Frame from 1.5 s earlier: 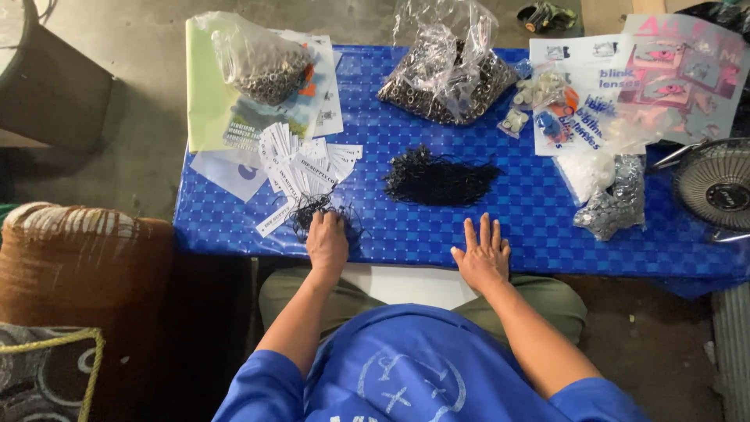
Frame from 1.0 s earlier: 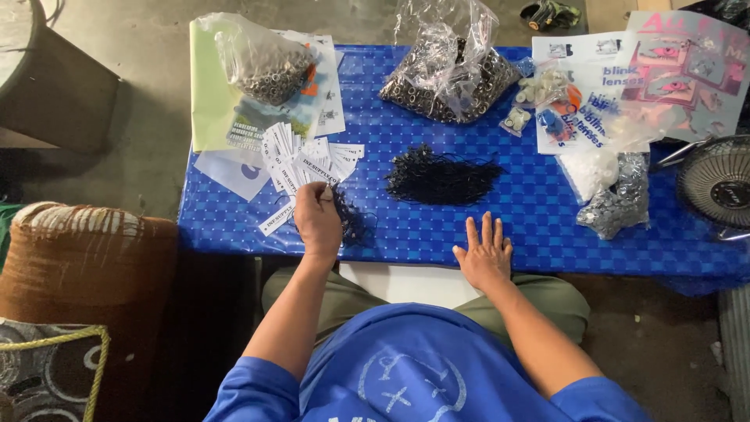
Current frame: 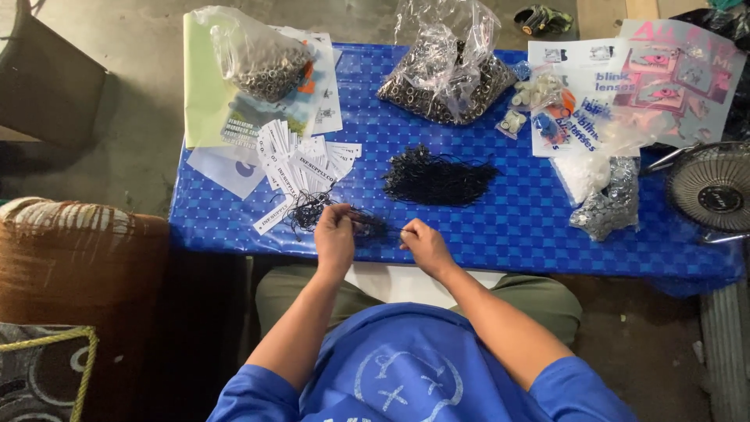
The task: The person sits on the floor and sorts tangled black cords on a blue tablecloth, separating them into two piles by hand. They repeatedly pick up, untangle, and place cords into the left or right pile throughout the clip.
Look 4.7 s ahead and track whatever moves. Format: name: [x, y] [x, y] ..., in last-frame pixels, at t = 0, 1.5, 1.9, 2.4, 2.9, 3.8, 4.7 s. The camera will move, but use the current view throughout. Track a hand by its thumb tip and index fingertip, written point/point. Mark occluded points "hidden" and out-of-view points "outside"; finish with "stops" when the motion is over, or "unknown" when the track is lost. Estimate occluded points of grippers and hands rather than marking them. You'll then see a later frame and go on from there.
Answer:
left hand: [345, 220]/[351, 209] [317, 217]/[315, 215] [295, 214]/[292, 210] [361, 239]/[356, 214] [362, 249]/[358, 234] [354, 236]/[350, 237] [369, 218]/[373, 216]
right hand: [403, 234]/[401, 237] [440, 245]/[437, 242] [438, 247]/[435, 245] [438, 248]/[436, 244] [436, 250]/[433, 246] [435, 250]/[432, 246] [402, 234]/[399, 216]

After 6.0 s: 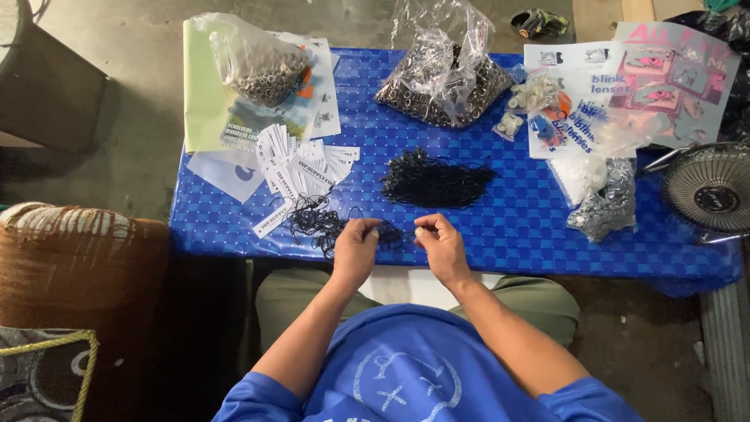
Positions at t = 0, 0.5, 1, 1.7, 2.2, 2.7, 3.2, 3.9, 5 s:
tangled bundle of black cords: [328, 224] [331, 225] [331, 225] [339, 227] [331, 223] [311, 222] [321, 224] stops
single black cord: hidden hidden hidden [424, 236] [428, 238] [430, 235] [435, 233] [448, 239] [441, 225]
left hand: [374, 233]/[378, 223] [390, 234]/[388, 235] [351, 215]/[358, 221] [312, 206]/[318, 210] [363, 242]/[345, 215] [359, 239]/[350, 216] [403, 257]/[396, 230] [413, 267]/[411, 233] [406, 262]/[383, 231]
right hand: [419, 231]/[416, 225] [426, 233]/[419, 222] [435, 239]/[425, 226] [463, 244]/[458, 232] [469, 243]/[467, 230] [482, 252]/[482, 239] [479, 251]/[481, 241] [480, 252]/[478, 246] [458, 251]/[460, 234]

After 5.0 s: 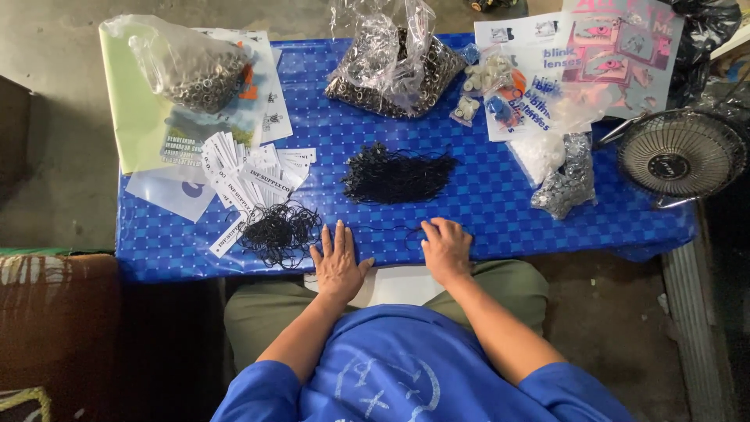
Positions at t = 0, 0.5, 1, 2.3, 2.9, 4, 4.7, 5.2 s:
single black cord: [393, 230] [415, 236] stops
left hand: [373, 261]/[346, 231] [374, 260]/[347, 231] [372, 262]/[347, 231] [366, 236]/[347, 204] [384, 247]/[385, 220] [378, 256]/[361, 230] [374, 245]/[355, 220] [371, 229]/[350, 200]
right hand: [426, 241]/[425, 225] [425, 250]/[424, 233] [424, 249]/[426, 227] [456, 239]/[453, 227] [414, 241]/[409, 223] [437, 251]/[435, 237] [434, 242]/[441, 223] [438, 222]/[441, 201]

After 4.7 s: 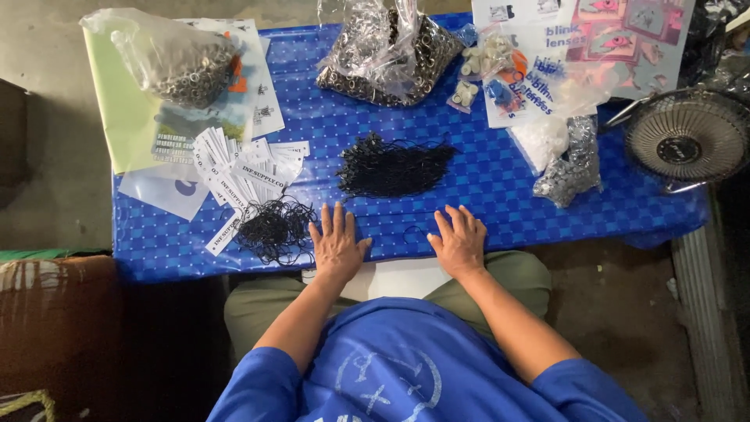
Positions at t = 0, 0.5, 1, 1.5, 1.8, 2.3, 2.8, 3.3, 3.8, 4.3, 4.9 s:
left hand: [369, 239]/[349, 215] [366, 223]/[343, 194] [402, 264]/[405, 234] [376, 267]/[369, 233] [374, 276]/[370, 243] [369, 258]/[362, 243] [364, 223]/[377, 204] [339, 238]/[350, 214] [350, 240]/[344, 216] [354, 245]/[348, 221] [367, 268]/[360, 242]
right hand: [432, 234]/[438, 215] [435, 214]/[438, 192] [473, 236]/[471, 225] [451, 246]/[448, 230] [424, 242]/[424, 221] [400, 249]/[385, 238] [401, 258]/[388, 242] [385, 275]/[379, 254] [420, 244]/[427, 219] [400, 251]/[395, 226] [391, 257]/[379, 232]

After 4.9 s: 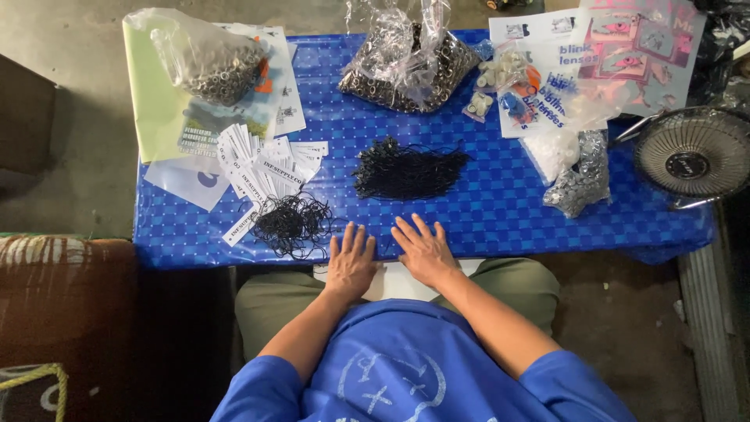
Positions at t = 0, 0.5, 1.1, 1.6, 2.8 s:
left hand: [379, 264]/[373, 239] [379, 258]/[366, 230] [383, 228]/[363, 205] [381, 220]/[361, 192] [349, 255]/[331, 228]
right hand: [402, 256]/[392, 231] [429, 255]/[432, 228] [428, 226]/[435, 204] [426, 220]/[434, 196] [431, 246]/[441, 220]

